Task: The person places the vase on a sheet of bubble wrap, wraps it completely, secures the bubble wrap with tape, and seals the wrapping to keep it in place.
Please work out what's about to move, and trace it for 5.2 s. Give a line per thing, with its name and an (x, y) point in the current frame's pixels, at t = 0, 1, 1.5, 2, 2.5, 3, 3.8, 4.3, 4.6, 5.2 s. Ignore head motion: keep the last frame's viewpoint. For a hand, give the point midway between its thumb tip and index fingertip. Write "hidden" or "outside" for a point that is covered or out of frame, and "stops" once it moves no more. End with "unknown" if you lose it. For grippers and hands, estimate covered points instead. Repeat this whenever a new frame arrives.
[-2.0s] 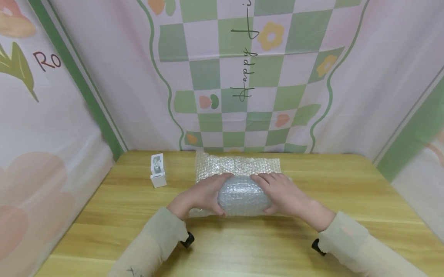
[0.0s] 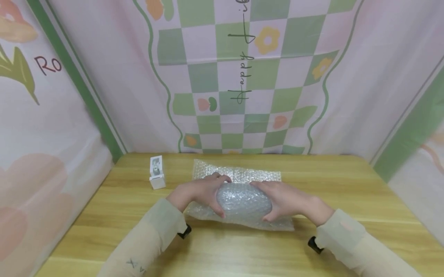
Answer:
bubble-wrapped vase: (243, 202) (243, 201) (243, 198) (243, 197) (243, 194) (243, 192) (242, 189) (241, 191) (241, 194) (241, 201)
left hand: (238, 199) (239, 200) (237, 198) (237, 195) (237, 194) (235, 191) (235, 188) (235, 190) (234, 193) (234, 197)
right hand: (266, 200) (266, 198) (266, 195) (265, 194) (265, 190) (267, 196) (268, 188) (267, 191) (268, 192) (268, 199)

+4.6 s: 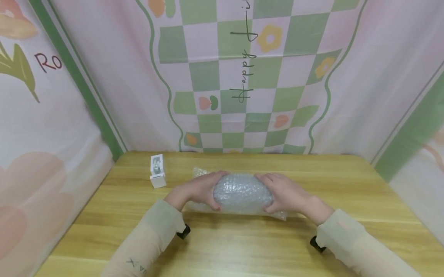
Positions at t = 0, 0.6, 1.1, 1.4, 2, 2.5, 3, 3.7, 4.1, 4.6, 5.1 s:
bubble-wrapped vase: (242, 194) (242, 200) (242, 201) (242, 200) (241, 198) (241, 197) (241, 199) stops

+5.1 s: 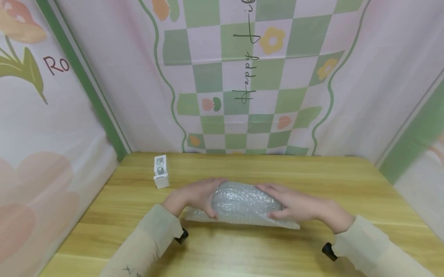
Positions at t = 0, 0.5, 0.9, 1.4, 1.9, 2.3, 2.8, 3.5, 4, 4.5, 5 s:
right hand: (270, 199) (271, 206) (271, 202) (271, 200) (270, 201) (269, 199) (270, 197) (269, 195) (274, 194) (275, 193) (273, 190)

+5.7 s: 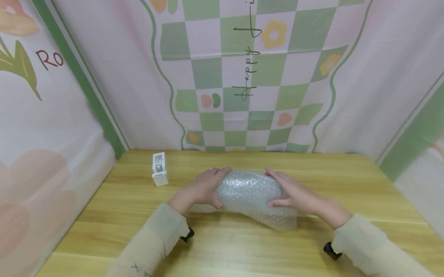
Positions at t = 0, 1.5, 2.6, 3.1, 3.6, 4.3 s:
right hand: (276, 185) (298, 176) (284, 183) (280, 181) (277, 184) (275, 189)

